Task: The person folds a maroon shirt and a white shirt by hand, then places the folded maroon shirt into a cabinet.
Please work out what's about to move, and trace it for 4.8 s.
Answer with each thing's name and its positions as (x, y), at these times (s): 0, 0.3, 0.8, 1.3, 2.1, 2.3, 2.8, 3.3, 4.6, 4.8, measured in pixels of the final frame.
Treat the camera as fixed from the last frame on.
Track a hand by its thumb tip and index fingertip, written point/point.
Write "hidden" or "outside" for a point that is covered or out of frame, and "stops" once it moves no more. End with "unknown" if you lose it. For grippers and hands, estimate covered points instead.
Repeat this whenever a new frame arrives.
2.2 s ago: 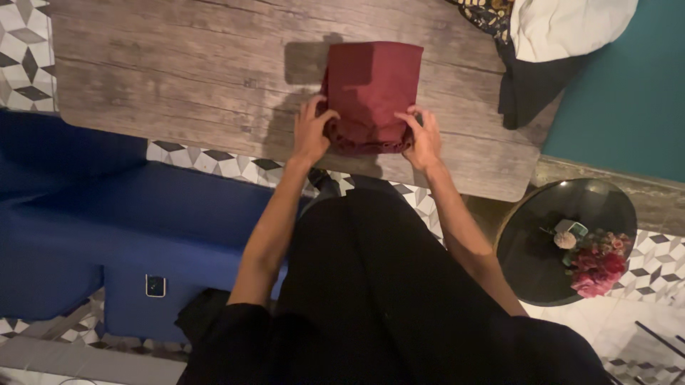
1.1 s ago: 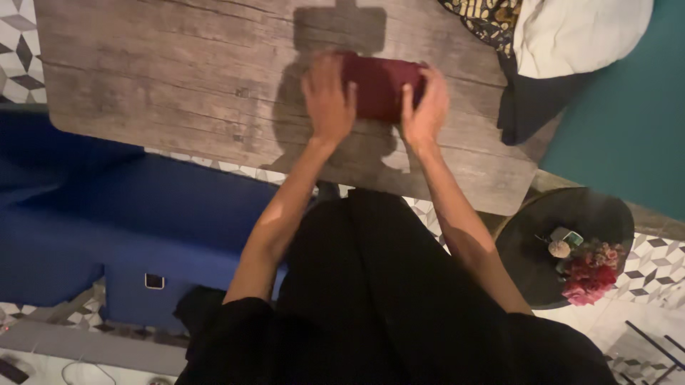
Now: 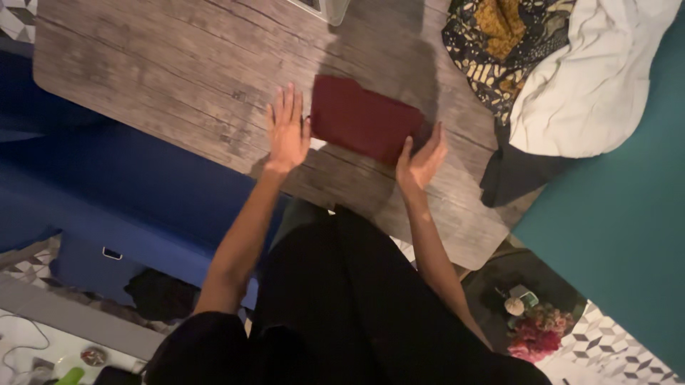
maroon shirt: (366, 120) (372, 117) (348, 135) (273, 130) (235, 84) (222, 62) (201, 42) (183, 39) stops
dark translucent cabinet door: (308, 4) (308, 4) (308, 4) (308, 4) (308, 4) (308, 4) (308, 4) outside outside (283, 16)
left hand: (310, 118)/(301, 89) (344, 135)/(323, 103) (306, 157)/(296, 129) (212, 155)/(208, 138) (166, 86)/(160, 69) (154, 63)/(152, 46) (115, 13)/outside outside outside outside
right hand: (408, 138)/(438, 122) (393, 138)/(417, 124) (355, 152)/(362, 144) (267, 152)/(276, 137) (217, 86)/(223, 72) (207, 65)/(214, 53) (196, 28)/(226, 11) outside (229, 75)/(243, 78) (257, 86)/(271, 85)

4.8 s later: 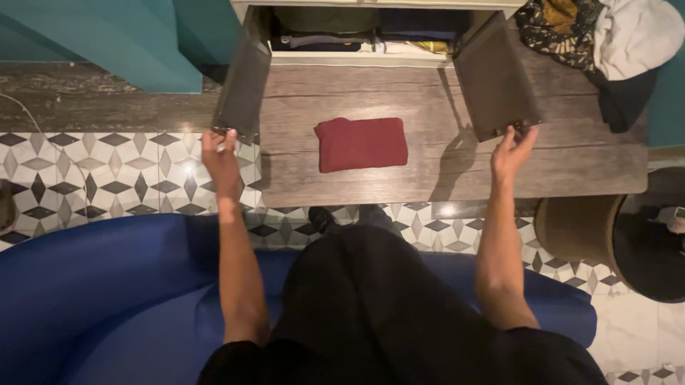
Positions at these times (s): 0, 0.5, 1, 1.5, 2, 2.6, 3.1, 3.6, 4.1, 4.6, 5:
maroon shirt: (362, 144) (362, 144) (362, 144) (362, 144) (362, 144) (370, 152) (358, 150) (359, 148) (362, 144) (375, 122) (383, 85)
dark translucent cabinet door: (496, 79) (514, 84) (503, 82) (498, 88) (502, 82) stops
left hand: (235, 132)/(228, 129) (224, 132)/(218, 127) (229, 141)/(217, 135) (238, 150)/(233, 152) (271, 150)/(271, 143) (330, 162)/(315, 153) (345, 157)/(329, 147) (350, 150)/(324, 135) (351, 138)/(334, 126) (352, 111)/(343, 94) (357, 68)/(351, 52)
right hand: (512, 126)/(526, 118) (540, 126)/(554, 114) (512, 134)/(548, 125) (495, 141)/(531, 137) (429, 168)/(454, 157) (405, 155)/(421, 146) (393, 152)/(403, 137) (398, 146)/(407, 134) (394, 133)/(406, 130) (398, 119)/(408, 107) (409, 89)/(417, 79)

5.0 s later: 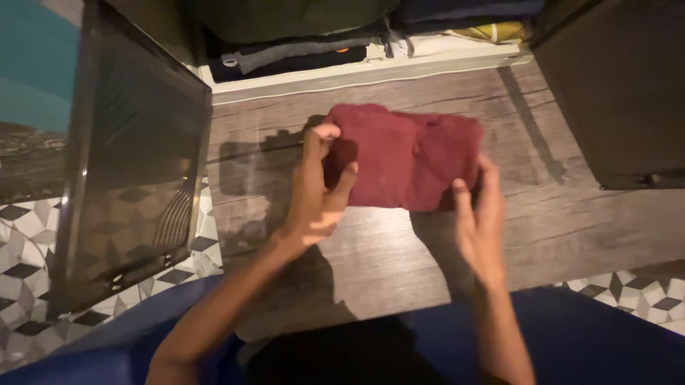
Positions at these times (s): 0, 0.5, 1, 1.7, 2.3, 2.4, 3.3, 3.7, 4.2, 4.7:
maroon shirt: (402, 157) outside outside hidden hidden hidden hidden hidden hidden hidden
dark translucent cabinet door: (134, 160) (134, 160) (134, 160) (134, 160) (205, 180) (207, 186) (278, 119) (294, 83) (294, 84) (285, 73)
dark translucent cabinet door: (619, 96) (619, 96) (619, 96) (619, 96) (583, 117) (574, 121) (519, 76) (524, 55) (522, 55) (523, 43)
left hand: (353, 162)/(336, 130) outside outside (451, 109)/(459, 32) (229, 348)/(122, 318) (240, 364)/(137, 346) (402, 221)/(358, 158) (399, 162)/(370, 72) (405, 149)/(375, 59) (403, 168)/(402, 71)
right hand: (459, 182)/(472, 158) outside unknown

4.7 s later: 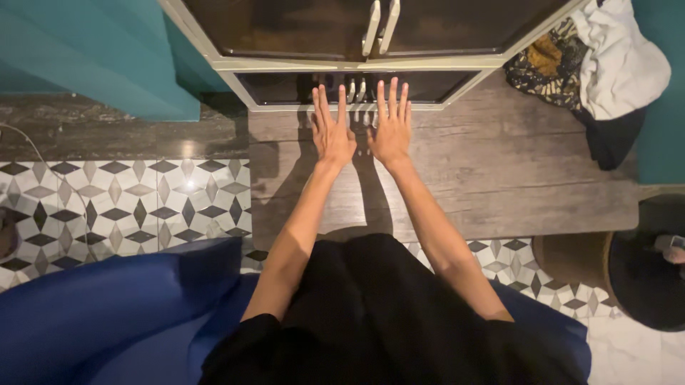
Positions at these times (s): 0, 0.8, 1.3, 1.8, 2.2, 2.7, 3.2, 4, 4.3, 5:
white shirt: (620, 62) (620, 62) (620, 62) (620, 62) (620, 62) (620, 62) (674, 63) (678, 61) (672, 72) (626, 116)
dark translucent cabinet door: (294, 89) (278, 84) (278, 84) (278, 84) (278, 84) (278, 84) hidden hidden hidden hidden
left hand: (345, 133)/(339, 86) (378, 170)/(373, 137) (437, 198)/(439, 171) (509, 206)/(514, 181) (532, 184)/(535, 160) (570, 147)/(576, 120) (625, 102)/(643, 70) (624, 105)/(627, 96) (606, 108)/(596, 107) (582, 134)/(577, 126)
right hand: (367, 128)/(385, 82) (404, 155)/(425, 114) (490, 208)/(526, 189) (541, 215)/(575, 195) (566, 200)/(602, 182) (630, 152)/(667, 134) (656, 98)/(679, 84) outside outside (646, 160)/(645, 150)

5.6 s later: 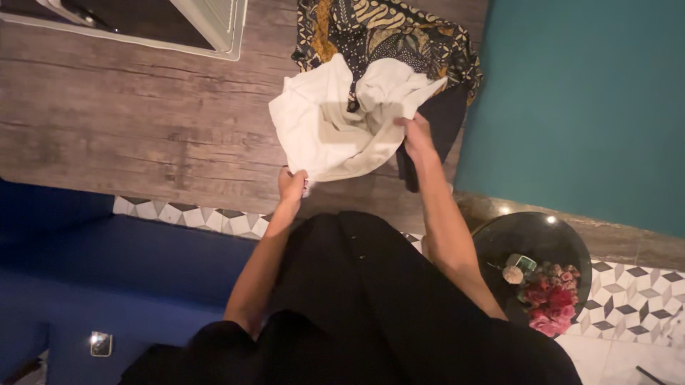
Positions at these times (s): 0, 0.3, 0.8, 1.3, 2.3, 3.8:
white shirt: (348, 120) (352, 131) (331, 150) (290, 158) (293, 150) (278, 136)
black and gold patterned garment: (385, 43) (385, 43) (385, 43) (385, 43) (385, 43) (362, 50)
black garment: (444, 123) (444, 123) (444, 123) (444, 123) (444, 123) (407, 107)
left hand: (307, 174)/(307, 171) (291, 149)/(273, 148) (291, 136)/(280, 129) (212, 169)/(198, 165) (226, 192)/(220, 186) (244, 149)/(223, 129)
right hand: (396, 120)/(396, 109) (406, 165)/(406, 143) (386, 200)/(387, 194) (374, 193)/(380, 181) (358, 173)/(357, 157) (338, 98)/(375, 67)

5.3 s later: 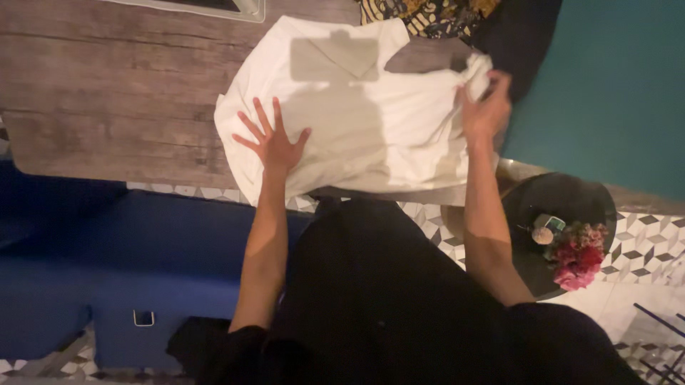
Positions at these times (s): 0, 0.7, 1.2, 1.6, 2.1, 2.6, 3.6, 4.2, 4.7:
white shirt: (348, 112) (344, 118) (347, 143) (334, 136) (331, 120) (345, 106) (359, 99) (342, 94) (347, 85)
left hand: (309, 131)/(273, 99) (291, 161)/(288, 153) (272, 234)/(263, 234) (269, 212)/(261, 203) (280, 165)/(260, 136) (296, 96)/(279, 72) unknown
right hand: (462, 93)/(491, 81) (424, 159)/(425, 143) (423, 219)/(428, 210) (404, 209)/(415, 194) (386, 159)/(415, 131) (445, 95)/(465, 75) (469, 29)/(483, 12) (414, 78)/(436, 53) (277, 115)/(262, 87)

